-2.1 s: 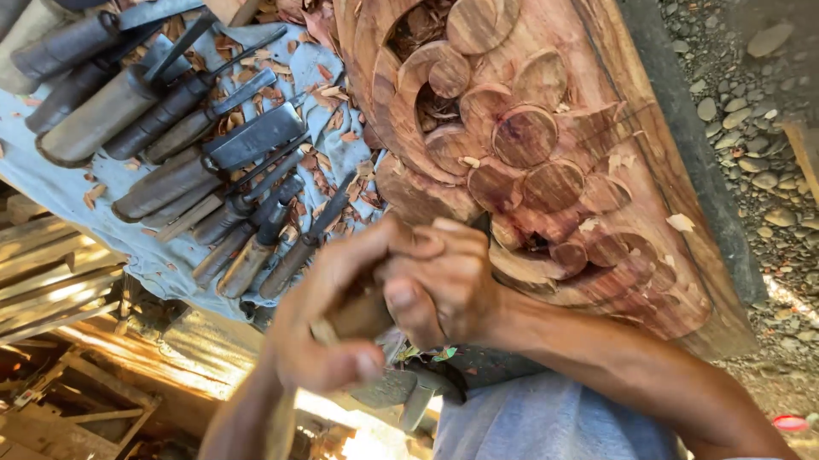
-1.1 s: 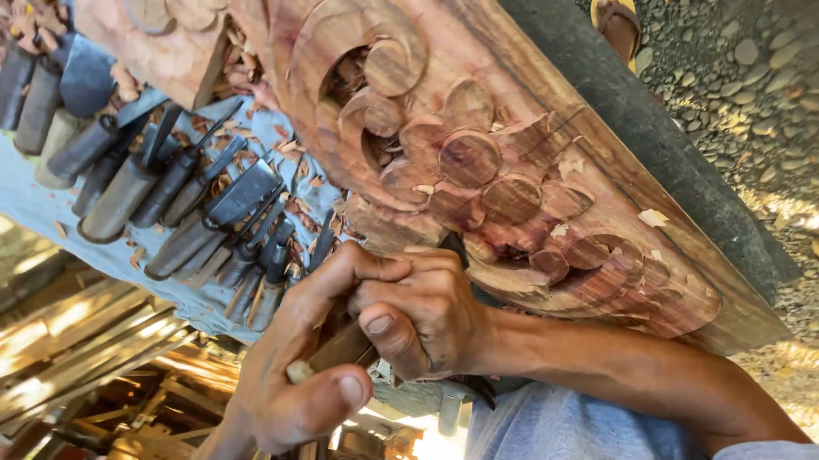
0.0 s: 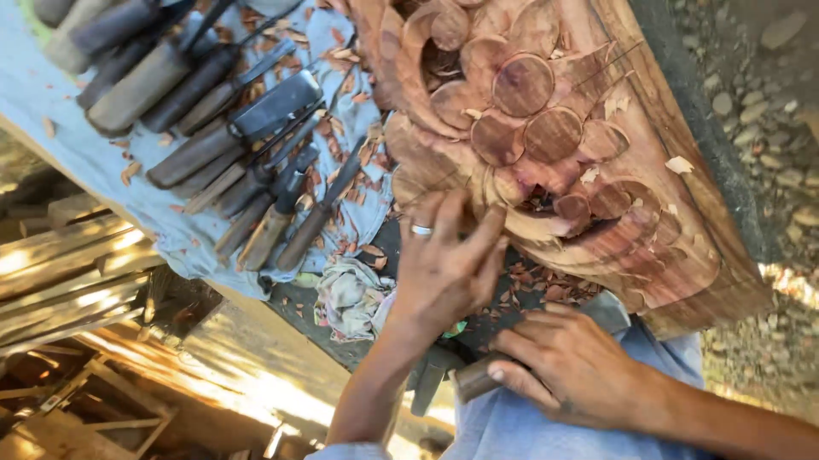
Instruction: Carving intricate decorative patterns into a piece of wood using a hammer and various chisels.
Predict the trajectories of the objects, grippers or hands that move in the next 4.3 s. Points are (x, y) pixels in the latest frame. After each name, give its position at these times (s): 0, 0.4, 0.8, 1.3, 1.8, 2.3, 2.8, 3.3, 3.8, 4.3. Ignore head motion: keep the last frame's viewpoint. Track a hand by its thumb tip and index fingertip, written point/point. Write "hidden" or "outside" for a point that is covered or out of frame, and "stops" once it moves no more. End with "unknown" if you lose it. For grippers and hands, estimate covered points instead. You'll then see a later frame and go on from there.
wide chisel with brown wooden handle: (537, 348) (546, 387) (559, 389) (490, 314) (485, 296) (491, 313) (485, 311) (497, 336) (498, 322) (493, 311)
left hand: (502, 241)/(497, 208) (504, 237)/(495, 203) (464, 288)/(438, 254) (523, 424)/(472, 308) (506, 387)/(466, 301) (507, 404)/(466, 309) (493, 394)/(457, 304) (516, 415)/(470, 325) (518, 408)/(472, 321) (506, 394)/(470, 310)
right hand: (495, 374)/(505, 353) (509, 406)/(511, 383) (522, 417)/(539, 393) (469, 359)/(498, 333) (465, 336)/(491, 315) (469, 354)/(499, 333) (464, 351)/(495, 327) (481, 367)/(505, 345) (481, 361)/(508, 339) (475, 349)/(496, 326)

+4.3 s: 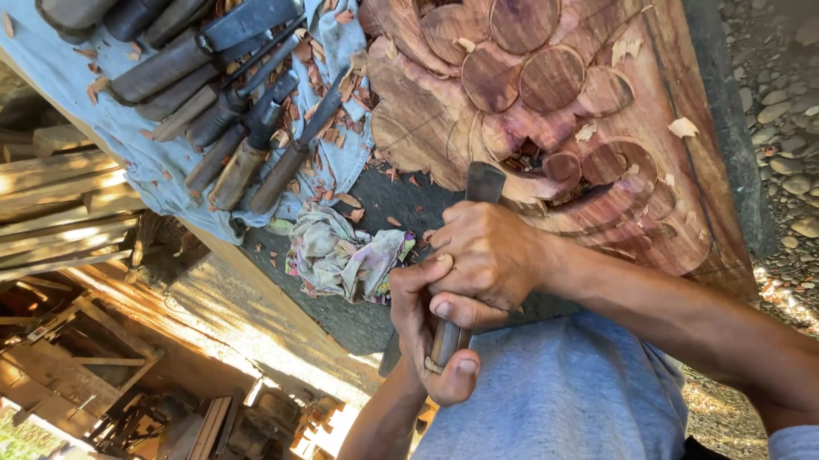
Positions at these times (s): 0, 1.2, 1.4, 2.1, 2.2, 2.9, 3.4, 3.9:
wide chisel with brown wooden handle: (465, 268) (550, 327) (475, 306) (443, 253) (443, 253) (498, 365) (713, 223) (241, 125)
left hand: (465, 355)/(440, 265) (488, 267)/(484, 226) (415, 439)/(469, 277) (451, 344)/(426, 245) (453, 345)/(429, 248) (416, 448)/(488, 347) (519, 217)/(490, 176) (508, 245)/(499, 232)
right hand: (440, 307)/(465, 286) (505, 337)/(524, 329) (447, 341)/(459, 325) (423, 288)/(445, 276) (420, 289)/(451, 275) (463, 393)/(471, 359) (750, 226)/(728, 210) (260, 154)/(194, 122)

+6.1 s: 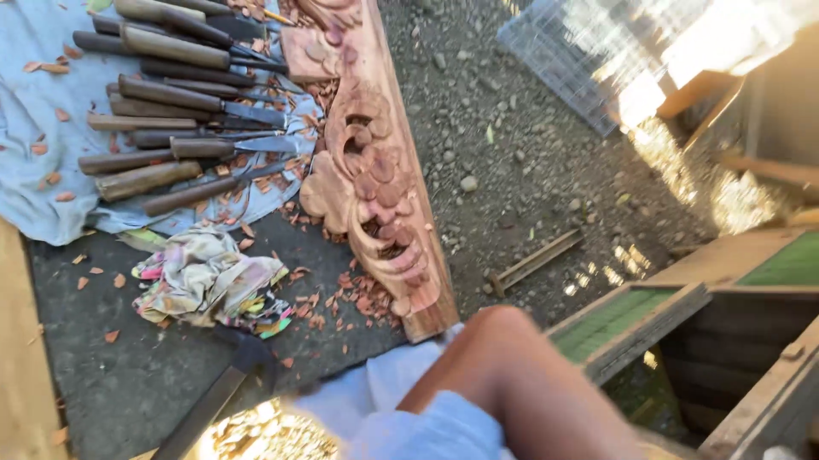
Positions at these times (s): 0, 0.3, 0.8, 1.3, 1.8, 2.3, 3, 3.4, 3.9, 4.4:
narrow chisel with dark handle: hidden hidden hidden outside (229, 17) (321, 68) (444, 264) (410, 254) (408, 253) (404, 261)
left hand: outside (566, 319)/(568, 288) (342, 294)/(321, 285) (340, 292)/(321, 282) (338, 292)/(319, 283) (337, 300)/(320, 289) (397, 288)/(375, 283) (431, 263)/(413, 264) (426, 256)/(418, 261) (423, 266)/(416, 266)
right hand: (484, 341)/(477, 333) (456, 281)/(449, 275) (325, 89)/(317, 77) (258, 71)/(231, 55) (228, 37)/(214, 18) (308, 89)/(299, 87) (469, 272)/(435, 272) (451, 268)/(407, 298) (451, 259)/(417, 270) (445, 269)/(413, 278)

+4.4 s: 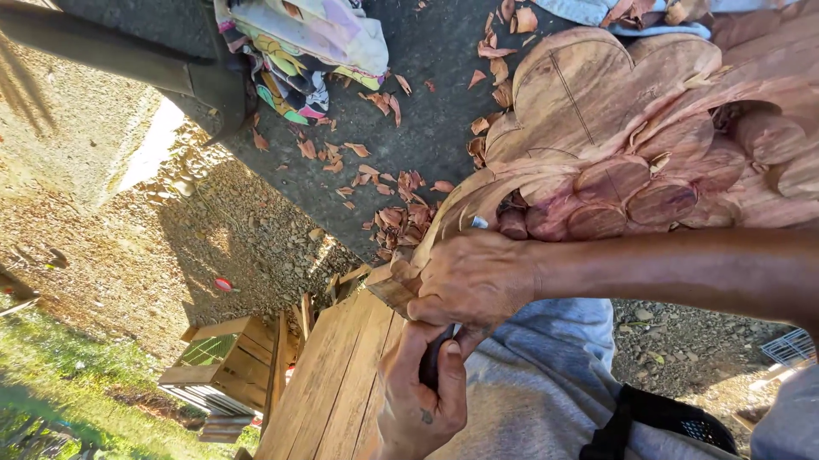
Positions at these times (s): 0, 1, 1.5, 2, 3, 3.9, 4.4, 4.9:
narrow chisel with dark handle: (448, 313) (443, 315) (432, 318) (429, 300) (425, 286) (430, 286) (420, 276) (423, 271)
left hand: (448, 342)/(450, 325) (440, 338)/(440, 321) (429, 337)/(435, 316) (425, 320)/(431, 302) (415, 302)/(425, 288) (419, 314)/(426, 292) (414, 291)/(422, 279) (416, 293)/(421, 281)
right hand: (461, 354)/(435, 309) (448, 355)/(427, 305) (441, 340)/(424, 304) (442, 341)/(410, 290) (426, 318)/(421, 275) (432, 330)/(415, 285) (419, 314)/(412, 262) (417, 298)/(417, 259)

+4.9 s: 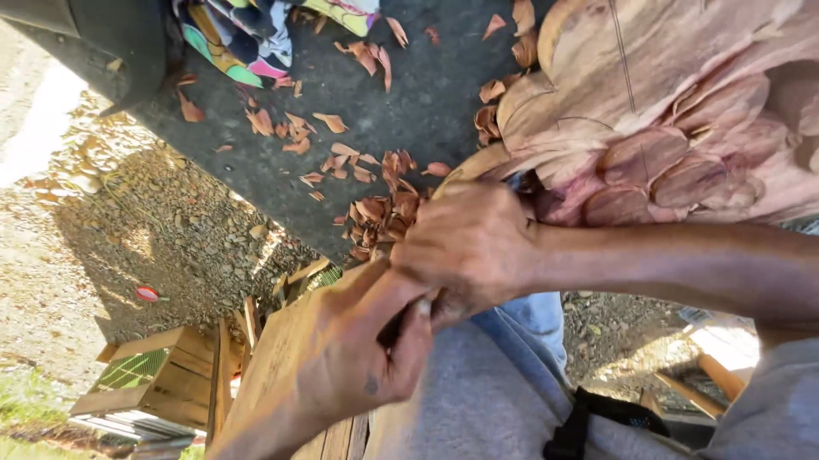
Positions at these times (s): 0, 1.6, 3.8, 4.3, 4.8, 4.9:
narrow chisel with dark handle: (433, 281) (411, 300) (547, 285) (370, 319) (292, 351) (297, 365)
left hand: (419, 308)/(426, 293) (399, 347)/(413, 291) (592, 255)/(586, 203) (304, 330)/(392, 262) (200, 410)/(301, 327) (210, 413)/(298, 343)

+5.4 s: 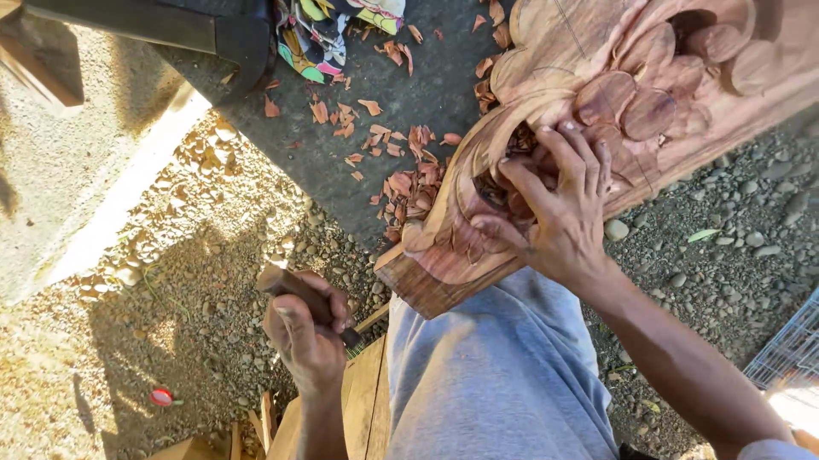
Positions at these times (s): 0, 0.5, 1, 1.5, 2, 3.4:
narrow chisel with dark handle: (311, 304) (280, 322) (325, 205) outside outside hidden
black claw hammer: (173, 28) (173, 28) (173, 28) (173, 28) (173, 28) (188, 104)
left hand: (281, 307)/(324, 290) (249, 301)/(294, 287) (322, 201)/(289, 152) outside outside (232, 111)/(206, 79)
right hand: (477, 224)/(506, 167) (478, 218)/(509, 175) (611, 184)/(597, 171) outside outside (342, 316)/(333, 265)

